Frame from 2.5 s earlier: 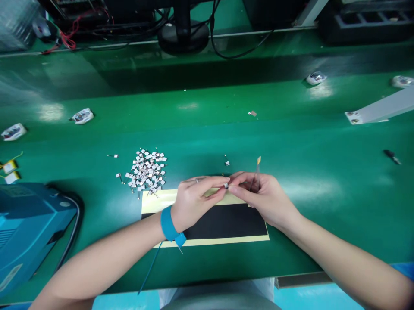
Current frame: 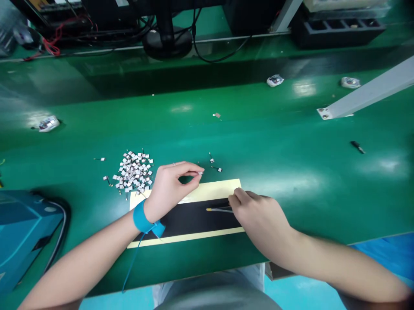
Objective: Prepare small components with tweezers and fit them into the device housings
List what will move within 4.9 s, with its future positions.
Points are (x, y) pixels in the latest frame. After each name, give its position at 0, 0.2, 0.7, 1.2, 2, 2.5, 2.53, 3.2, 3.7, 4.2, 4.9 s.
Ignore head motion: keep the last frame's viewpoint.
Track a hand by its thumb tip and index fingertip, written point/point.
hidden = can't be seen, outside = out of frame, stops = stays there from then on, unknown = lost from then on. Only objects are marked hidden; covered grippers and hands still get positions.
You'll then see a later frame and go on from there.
metal tweezers with yellow end: (223, 210) (226, 206) (236, 179) (233, 184) (231, 184) (231, 175) (231, 175) (230, 196) (221, 209) (233, 179) (240, 165)
small white wired component: (201, 173) (204, 178) (212, 190) (215, 195) (216, 195) (218, 195) (219, 194) (231, 155) stops
small white wired component: (102, 159) (102, 159) (102, 159) (102, 159) (102, 159) (102, 159) (102, 159) (107, 154) (111, 150) (205, 187) (213, 185)
left hand: (199, 178)/(205, 174) (202, 182)/(208, 177) (208, 191)/(212, 188) (208, 194)/(215, 190) (207, 201)/(215, 193) (212, 195)/(216, 186) (212, 194)/(217, 184) (108, 163)/(103, 165) (109, 158)/(114, 153) (210, 188)/(206, 177) (212, 192)/(213, 182)
right hand: (247, 203)/(240, 209) (243, 201)/(239, 205) (217, 190)/(218, 192) (214, 195)/(218, 196) (213, 199)/(223, 199) (213, 193)/(218, 189) (214, 190)/(219, 187) (238, 204)/(229, 198) (247, 207)/(235, 206) (230, 189)/(233, 192) (216, 178)/(229, 171)

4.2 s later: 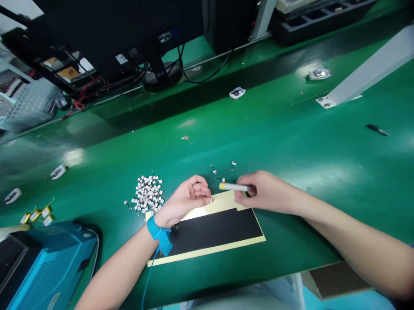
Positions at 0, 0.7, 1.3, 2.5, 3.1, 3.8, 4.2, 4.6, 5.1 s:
metal tweezers with yellow end: (237, 188) (238, 175) (227, 185) (228, 186) (237, 179) (234, 208) (240, 200) (233, 218) (235, 208)
small white wired component: (211, 200) (218, 197) (214, 198) (216, 200) (225, 196) (235, 167) stops
small white wired component: (125, 203) (125, 203) (125, 203) (125, 203) (125, 203) (128, 205) (113, 209) (197, 197) (209, 190)
left hand: (215, 201)/(209, 190) (218, 204)/(216, 194) (211, 202)/(207, 190) (215, 203)/(210, 198) (213, 207)/(214, 198) (130, 206)/(131, 201) (117, 213)/(116, 214) (193, 204)/(193, 206) (208, 193)/(215, 186)
right hand: (236, 198)/(240, 201) (217, 191)/(230, 181) (215, 200)/(218, 204) (217, 203)/(222, 204) (222, 200)/(226, 197) (239, 214)/(239, 215) (245, 208)/(237, 205) (248, 212)/(240, 211) (240, 209)/(241, 212)

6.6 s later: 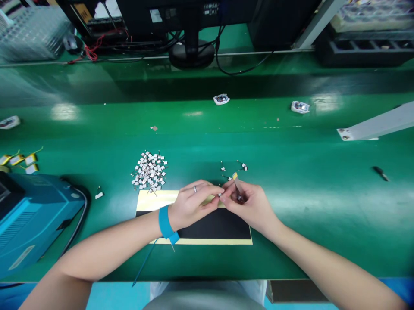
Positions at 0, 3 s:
left hand: (220, 197)/(224, 193) (114, 212)/(118, 206)

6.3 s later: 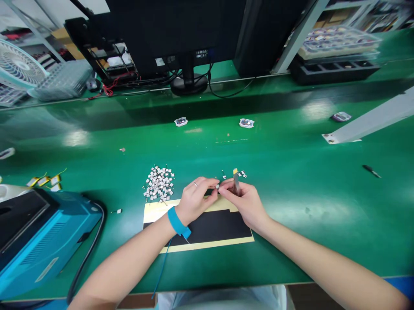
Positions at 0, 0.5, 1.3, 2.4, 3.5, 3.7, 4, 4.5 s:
metal tweezers with yellow end: (237, 183) (236, 183) (244, 183) (241, 222) (220, 223) (218, 224) (220, 218) (231, 185)
small white wired component: (217, 186) (217, 188) (230, 189) (239, 175) stops
small white wired component: (119, 211) (119, 211) (119, 211) (121, 209) (214, 189) (215, 189) (215, 191) (220, 194)
left hand: (216, 189)/(219, 184) (216, 191)/(220, 187) (227, 200)/(230, 200) (121, 213)/(125, 208) (213, 190)/(220, 184) (214, 190)/(219, 182) (213, 190)/(216, 179) (216, 196)/(222, 184)
right hand: (220, 190)/(221, 191) (219, 189)/(221, 191) (227, 195)/(228, 194) (243, 215)/(230, 209) (231, 214)/(223, 210) (234, 212)/(223, 212) (230, 213)/(226, 215) (221, 195)/(223, 199)

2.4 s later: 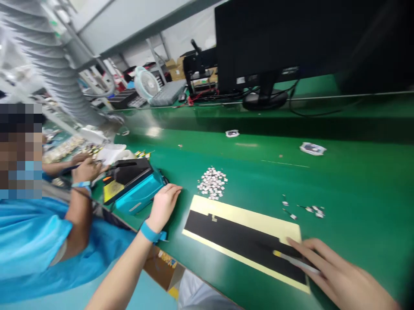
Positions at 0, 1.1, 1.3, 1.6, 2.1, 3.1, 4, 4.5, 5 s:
metal tweezers with yellow end: (298, 263) (267, 248) (263, 247) (267, 242) (296, 212) (297, 212) (326, 216) (338, 219) (355, 224)
white device housing with circuit board: (232, 133) (232, 133) (232, 133) (232, 133) (232, 133) (232, 133) (232, 133) (208, 130) (203, 136)
small white wired component: (180, 189) (271, 208) (272, 208) (272, 210) (278, 215) (277, 220) hidden hidden hidden
left hand: (180, 191)/(182, 189) (268, 209)/(280, 205) (268, 209)/(279, 203) (268, 208)/(277, 198) (271, 216)/(283, 206) (272, 220)/(278, 219) (245, 165)/(251, 163) (211, 135)/(210, 129) (206, 134)/(205, 131)
right hand: (303, 256)/(283, 240) (284, 246)/(273, 236) (289, 246)/(273, 239) (283, 245)/(276, 243) (279, 217)/(280, 223) (280, 223)/(286, 227) (306, 216)/(308, 221) unknown

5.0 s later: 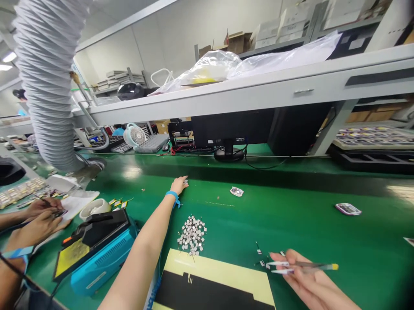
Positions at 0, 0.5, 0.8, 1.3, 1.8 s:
metal tweezers with yellow end: (301, 267) (317, 241) (358, 284) (331, 306) (332, 308)
white device housing with circuit board: (185, 183) (193, 180) (231, 231) (240, 239) (248, 253)
left hand: (188, 182)/(187, 179) (197, 187)/(192, 170) (230, 244)/(228, 198) (233, 253)/(244, 239) (244, 274)/(235, 280)
right hand: (292, 262)/(288, 263) (287, 246)/(296, 246) (280, 275)/(294, 261) (277, 295)/(265, 289) unknown

